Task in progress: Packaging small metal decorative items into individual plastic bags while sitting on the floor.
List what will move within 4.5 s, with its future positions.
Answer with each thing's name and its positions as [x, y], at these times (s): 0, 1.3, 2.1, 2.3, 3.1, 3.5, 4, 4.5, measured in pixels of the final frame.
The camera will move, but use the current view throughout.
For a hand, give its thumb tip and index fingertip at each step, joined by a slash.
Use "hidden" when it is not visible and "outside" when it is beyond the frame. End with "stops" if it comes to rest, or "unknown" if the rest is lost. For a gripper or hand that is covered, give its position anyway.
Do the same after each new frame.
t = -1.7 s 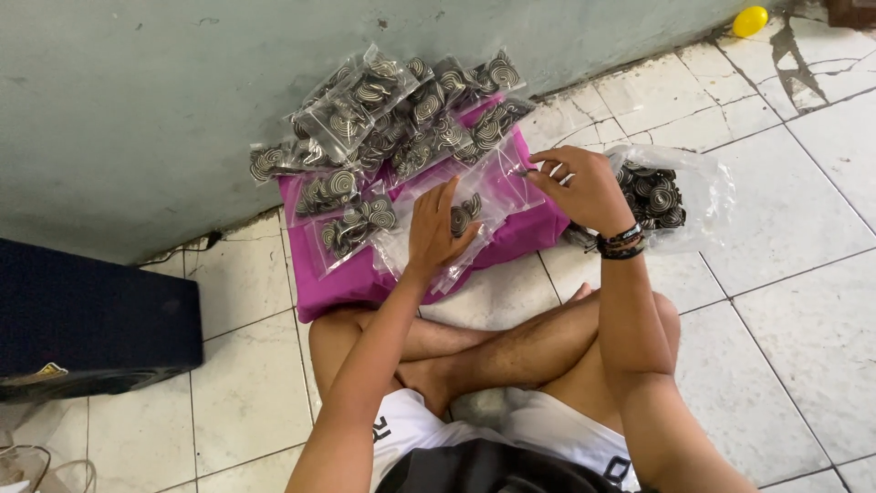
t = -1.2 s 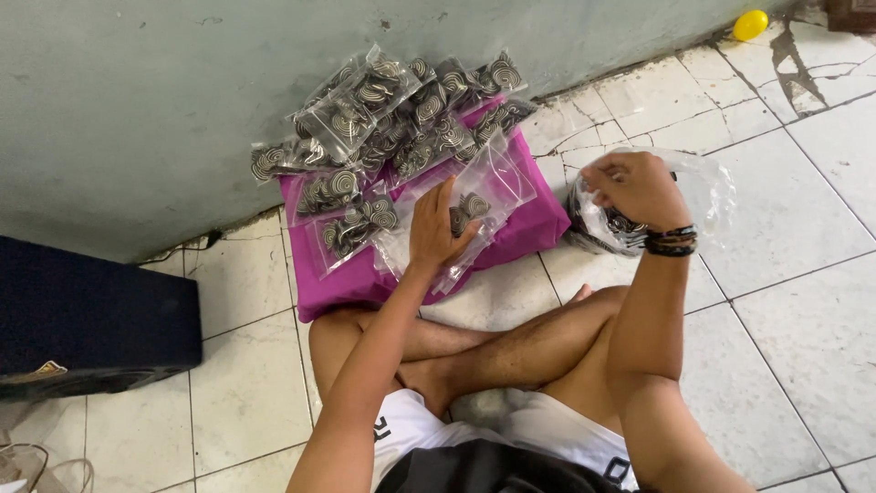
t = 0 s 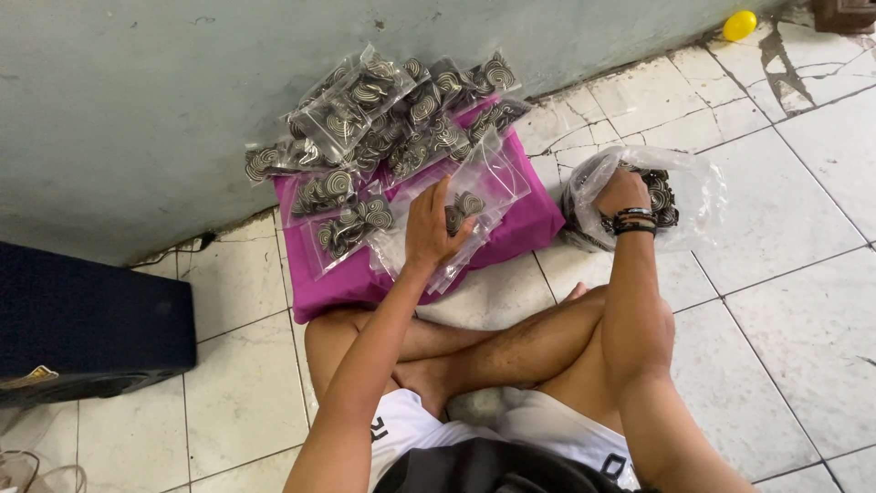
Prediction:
dark spiral piece: hidden hidden hidden hidden hidden [614, 179] [644, 178] [536, 168]
right hand: [600, 187]/[606, 189] [591, 186]/[599, 186] [585, 193]/[594, 191] [584, 191]/[593, 187] [590, 192]/[606, 192] [600, 192]/[609, 189] [627, 197]/[632, 185] [537, 172]/[545, 159]

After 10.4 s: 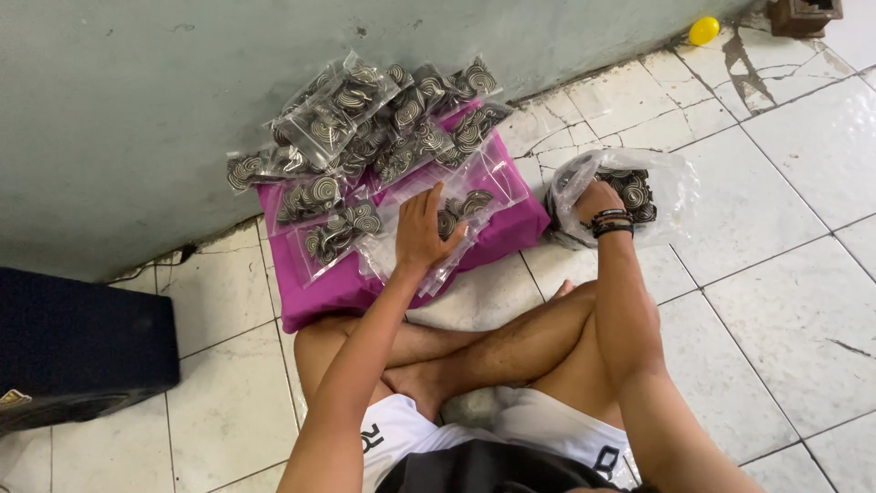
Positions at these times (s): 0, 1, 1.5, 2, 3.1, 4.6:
dark spiral piece: hidden hidden hidden [595, 184] [514, 159] [501, 165]
right hand: [578, 198]/[582, 194] [581, 200]/[588, 196] [586, 189]/[587, 195] [585, 191]/[591, 189] [530, 159]/[526, 151] [517, 160]/[512, 141]

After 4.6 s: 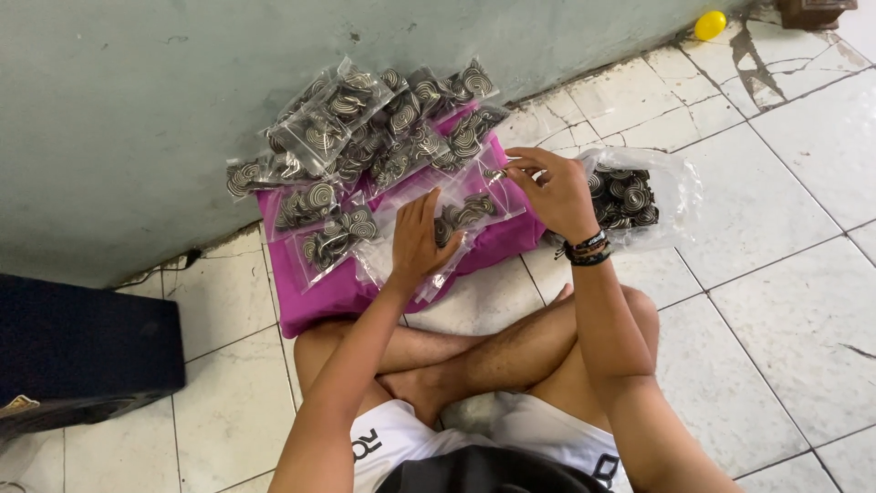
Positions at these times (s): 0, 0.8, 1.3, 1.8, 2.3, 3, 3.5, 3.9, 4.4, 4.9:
dark spiral piece: [498, 174] [475, 203] stops
dark spiral piece: hidden hidden hidden hidden hidden hidden hidden [594, 197] [592, 153] [510, 170]
right hand: [512, 172]/[507, 152] [599, 198]/[595, 196] [579, 206]/[584, 204] [583, 201]/[588, 207] [583, 200]/[589, 199] [578, 211]/[580, 211] [575, 218]/[582, 201] [590, 209]/[592, 199] [578, 156]/[590, 136] [497, 181]/[505, 158]

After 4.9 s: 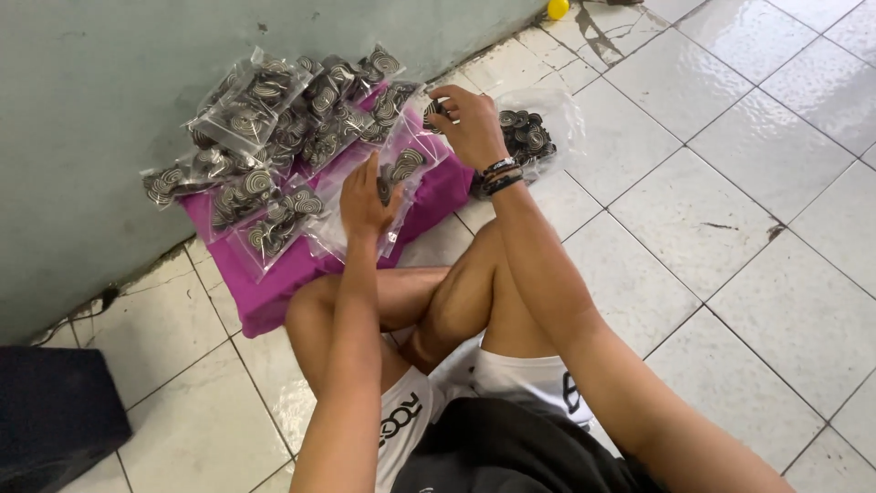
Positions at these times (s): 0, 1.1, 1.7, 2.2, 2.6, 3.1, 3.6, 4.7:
dark spiral piece: [435, 114] [435, 119] [402, 127] [403, 142] stops
right hand: [429, 116]/[431, 96] [432, 120]/[437, 107] [407, 121]/[393, 108] [429, 91]/[422, 80] [519, 138]/[516, 135] [502, 163]/[514, 147] [502, 168]/[504, 170] [497, 171]/[505, 172]

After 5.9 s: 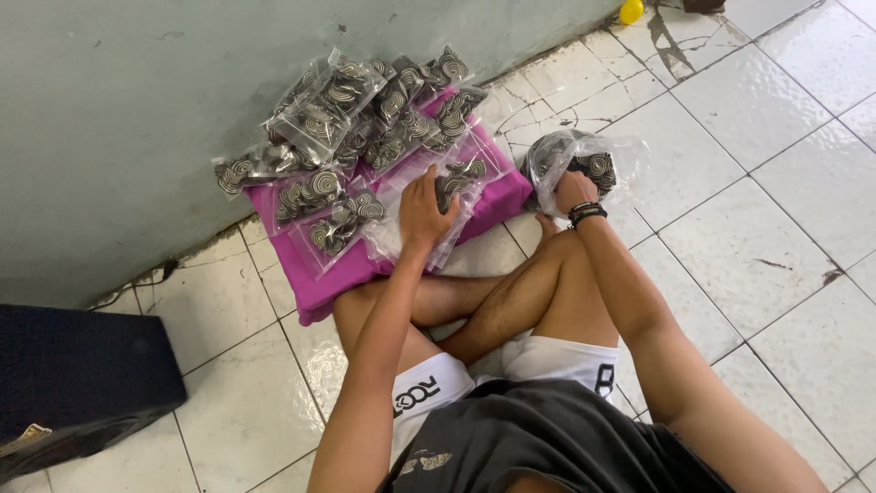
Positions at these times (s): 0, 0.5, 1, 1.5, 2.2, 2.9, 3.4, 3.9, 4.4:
right hand: [557, 190]/[560, 192] [559, 187]/[562, 190] [558, 188]/[563, 188] [556, 190]/[562, 186] [566, 172]/[568, 158] [554, 189]/[560, 185] [555, 176]/[566, 167] stops

